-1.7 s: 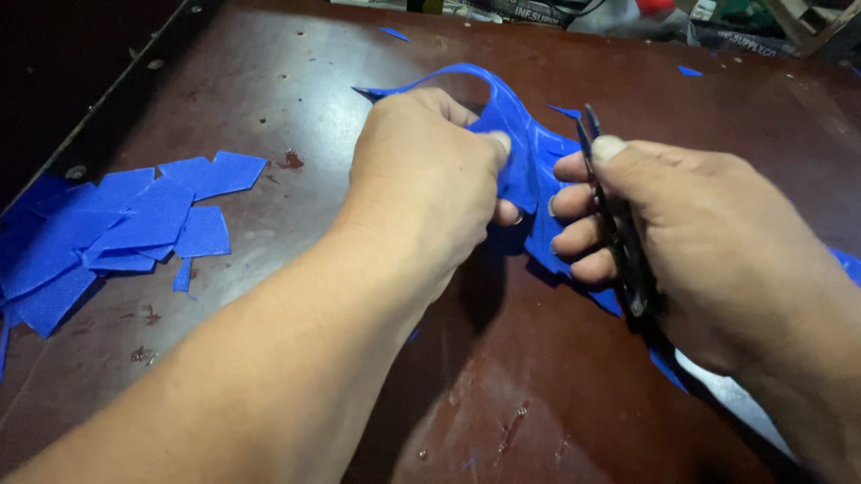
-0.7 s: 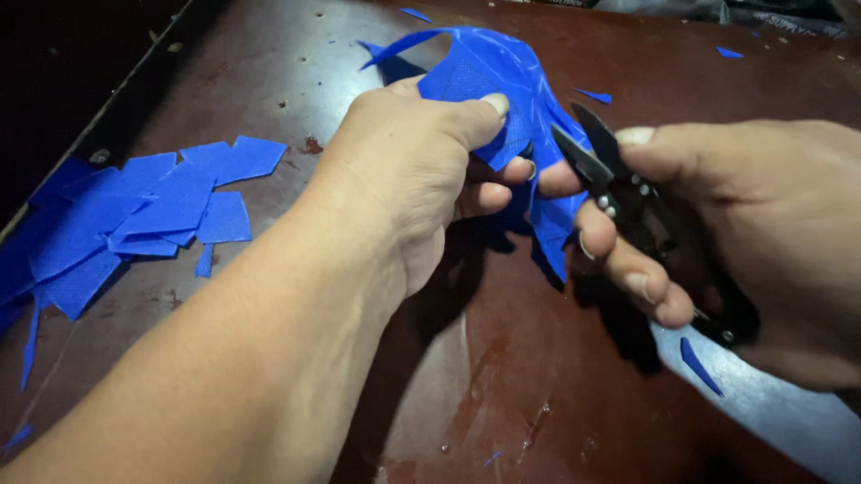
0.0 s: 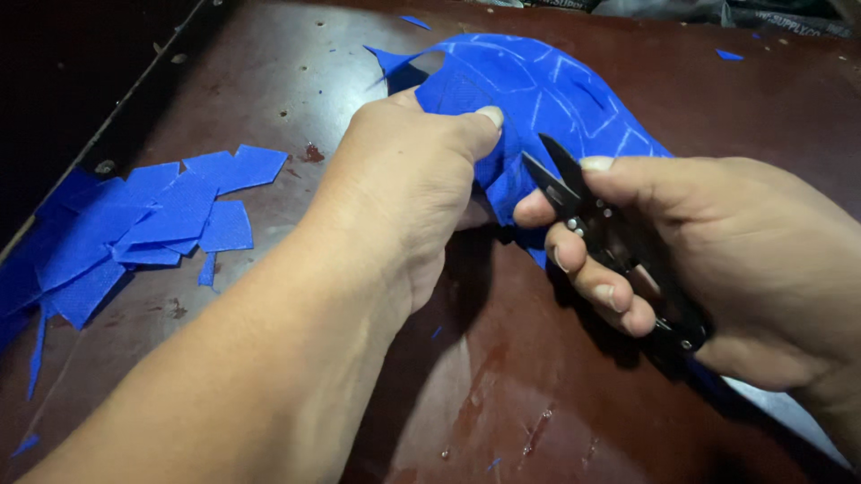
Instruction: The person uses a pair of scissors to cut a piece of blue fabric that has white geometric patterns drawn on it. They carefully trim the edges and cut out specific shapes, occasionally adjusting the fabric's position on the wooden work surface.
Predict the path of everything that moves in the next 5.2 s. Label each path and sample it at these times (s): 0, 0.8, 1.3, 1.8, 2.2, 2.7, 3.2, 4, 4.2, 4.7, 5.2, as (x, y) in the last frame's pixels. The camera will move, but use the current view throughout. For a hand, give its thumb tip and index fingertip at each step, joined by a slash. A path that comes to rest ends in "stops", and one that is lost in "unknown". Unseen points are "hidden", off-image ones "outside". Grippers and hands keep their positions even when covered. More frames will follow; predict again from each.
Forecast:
black thread snips: (616, 249) (621, 248) (623, 244) (621, 259) (616, 250) (619, 247) (615, 252) (636, 238) (647, 181) (619, 214) (628, 221)
large blue fabric with white patterns: (552, 118) (553, 124) (544, 120) (538, 120) (544, 112) (541, 105) (547, 103) (527, 111) (536, 132) (543, 147) (540, 149)
left hand: (501, 118)/(477, 116) (505, 121)/(479, 114) (505, 119)/(484, 111) (502, 118)/(480, 106) (505, 99)/(469, 120) (487, 97)/(481, 97) (503, 95)/(497, 101) (497, 87)/(484, 110) (499, 86)/(486, 120) (501, 153)/(496, 160) (504, 172)/(483, 162)
right hand: (585, 167)/(524, 218) (596, 169)/(534, 211) (601, 172)/(540, 206) (595, 179)/(523, 223) (598, 166)/(523, 211) (597, 166)/(527, 209) (593, 172)/(520, 214) (608, 157)/(543, 202) (641, 118)/(590, 139) (606, 133)/(569, 180) (607, 143)/(559, 179)

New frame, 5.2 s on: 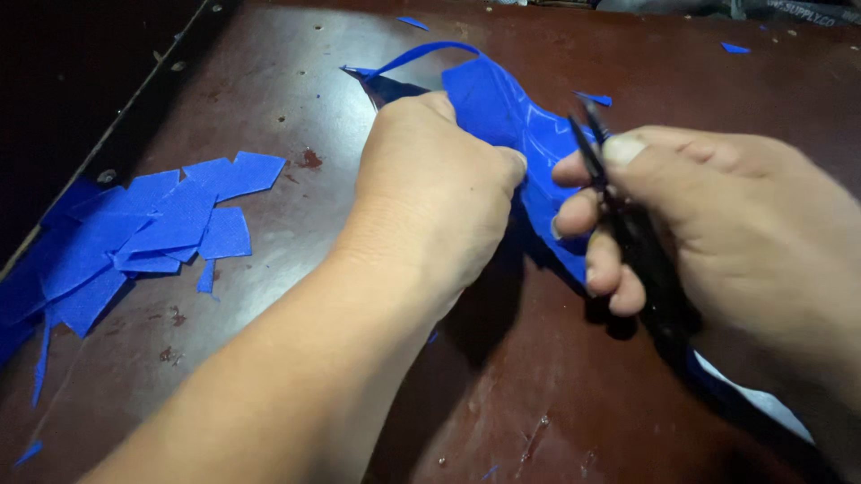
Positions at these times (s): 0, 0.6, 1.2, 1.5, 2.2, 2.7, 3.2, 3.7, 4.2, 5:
black thread snips: (630, 222) (623, 205) (623, 245) (624, 249) (631, 258) (625, 251) (621, 257) (623, 260) (623, 254) (602, 247)
large blue fabric with white patterns: (538, 151) (535, 146) (520, 118) (525, 117) (535, 121) (535, 110) (531, 133) (529, 126) (551, 116) (533, 134)
left hand: (503, 174)/(480, 165) (516, 128)/(503, 137) (506, 118)/(501, 124) (506, 118)/(494, 126) (517, 111)/(504, 123) (520, 110)/(493, 122) (505, 122)/(485, 128) (515, 100)/(481, 129) (535, 85)/(492, 114) (516, 136)/(487, 153)
right hand: (607, 144)/(558, 180) (609, 127)/(565, 152) (598, 155)/(534, 211) (597, 160)/(533, 219) (593, 167)/(532, 229) (590, 160)/(552, 224) (593, 169)/(532, 227) (596, 171)/(518, 237) (600, 155)/(529, 224) (583, 158)/(560, 249)

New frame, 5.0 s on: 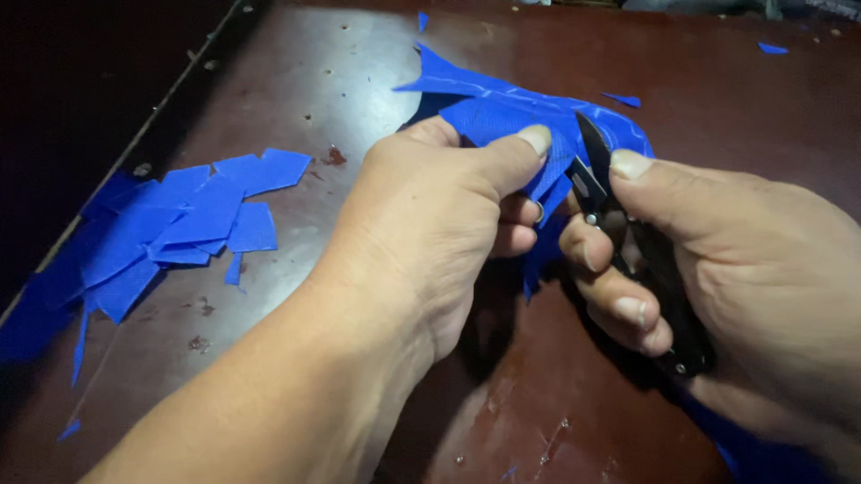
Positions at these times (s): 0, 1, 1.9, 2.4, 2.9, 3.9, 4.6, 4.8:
black thread snips: (632, 249) (636, 246) (631, 271) (653, 256) (638, 250) (638, 252) (632, 245) (633, 246)
large blue fabric with white patterns: (565, 132) (571, 133) (554, 137) (608, 110) (625, 111) (631, 104) (626, 93) (630, 90)
left hand: (547, 133)/(517, 150) (551, 125)/(539, 144) (539, 136)/(506, 139) (552, 141)/(541, 137) (562, 154)/(514, 182) (542, 175)/(534, 178) (542, 196)/(519, 192) (546, 185)/(534, 193)
right hand: (615, 157)/(588, 250) (618, 168)/(602, 220) (614, 172)/(537, 225) (634, 155)/(565, 211) (617, 174)/(565, 212) (603, 164)/(606, 250) (599, 169)/(598, 250) (598, 171)/(607, 255)

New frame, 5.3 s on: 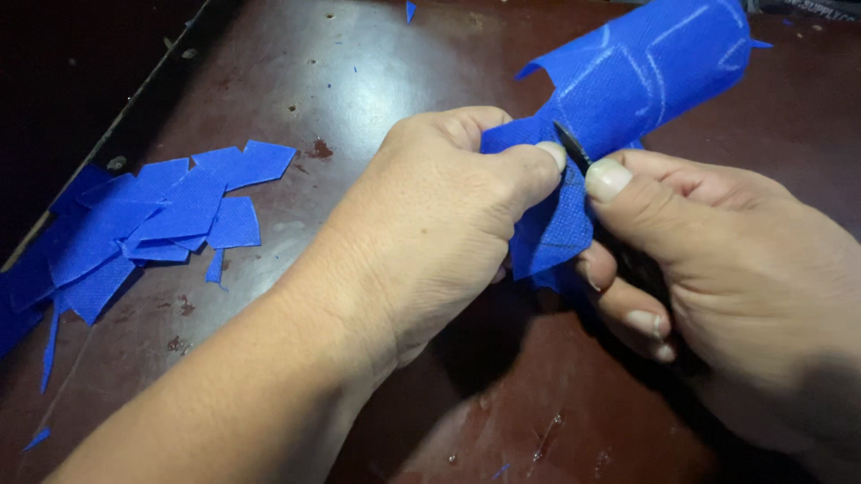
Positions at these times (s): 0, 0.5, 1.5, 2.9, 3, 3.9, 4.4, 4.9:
black thread snips: (619, 242) (620, 242) (612, 238) (659, 172) (666, 167) (639, 161) (722, 137) (595, 157)
large blue fabric with white patterns: (632, 78) (597, 80) (555, 78) (612, 213) (624, 220) stops
small curved blue fabric piece: hidden (550, 229) (519, 213) (483, 112) (488, 116) (491, 91) (502, 66) (512, 61)
left hand: (546, 173)/(530, 190) (569, 195)/(582, 206) (536, 150)/(544, 184) (474, 119)/(460, 112) (475, 134)/(453, 127) (487, 116)/(462, 111) (488, 98)/(486, 57) (491, 78)/(476, 77)
right hand: (586, 163)/(590, 255) (589, 159)/(588, 261) (587, 157)/(566, 233) (621, 198)/(636, 170) (625, 185)/(628, 167) (630, 188)/(633, 169) (701, 161)/(680, 142) (600, 77)/(558, 161)

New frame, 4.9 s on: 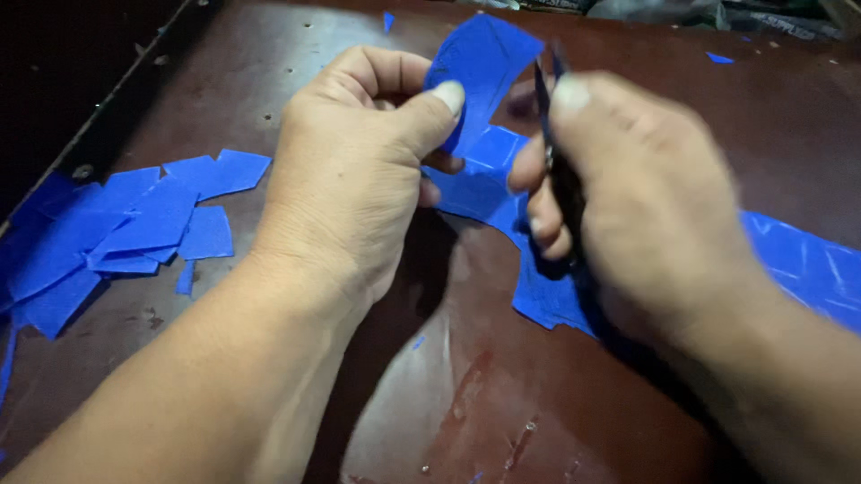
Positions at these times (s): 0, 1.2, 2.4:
black thread snips: (558, 168) (544, 187) (546, 184)
small curved blue fabric piece: (478, 74) (456, 81) (468, 106)
left hand: (458, 91)/(444, 89) (451, 71)/(439, 90) (468, 80)/(444, 106)
right hand: (561, 91)/(524, 171) (536, 118)/(494, 149) (534, 124)/(529, 176)

